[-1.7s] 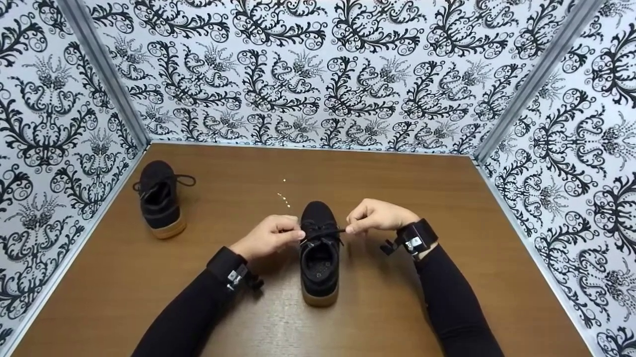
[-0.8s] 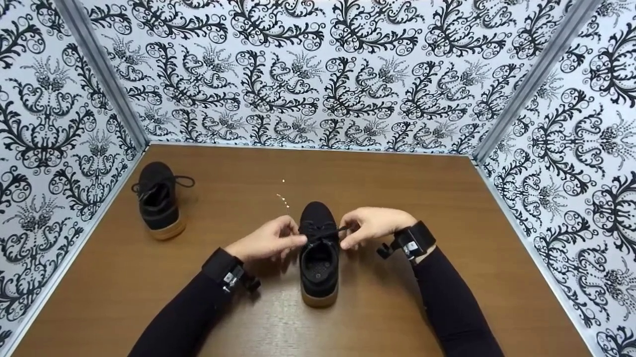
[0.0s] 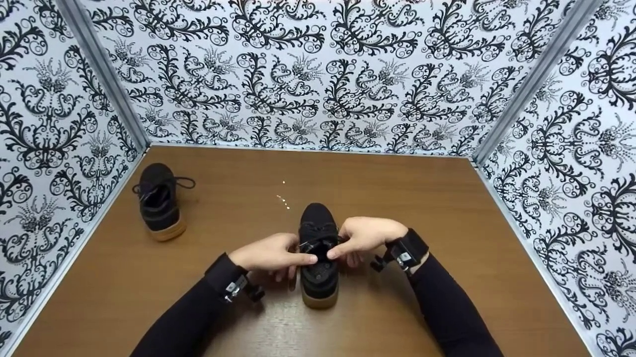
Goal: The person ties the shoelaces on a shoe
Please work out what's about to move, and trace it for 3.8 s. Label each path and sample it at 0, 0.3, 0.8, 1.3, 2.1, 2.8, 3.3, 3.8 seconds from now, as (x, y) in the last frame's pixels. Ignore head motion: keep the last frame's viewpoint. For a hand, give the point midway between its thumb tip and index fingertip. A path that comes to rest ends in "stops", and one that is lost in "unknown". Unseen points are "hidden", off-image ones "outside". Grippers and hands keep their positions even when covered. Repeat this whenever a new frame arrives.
black sneaker with tan sole: (319, 255) (319, 255) (317, 253) (294, 231) (236, 202) (208, 194) (205, 190) (203, 192)
black shoelace: (319, 237) (319, 237) (317, 233) (292, 210) (234, 186) (206, 179) (203, 176) (200, 178)
left hand: (310, 264) (310, 264) (305, 259) (282, 234) (221, 206) (193, 204) (193, 200) (195, 199)
right hand: (340, 262) (339, 265) (340, 257) (312, 227) (251, 200) (224, 206) (223, 209) (223, 212)

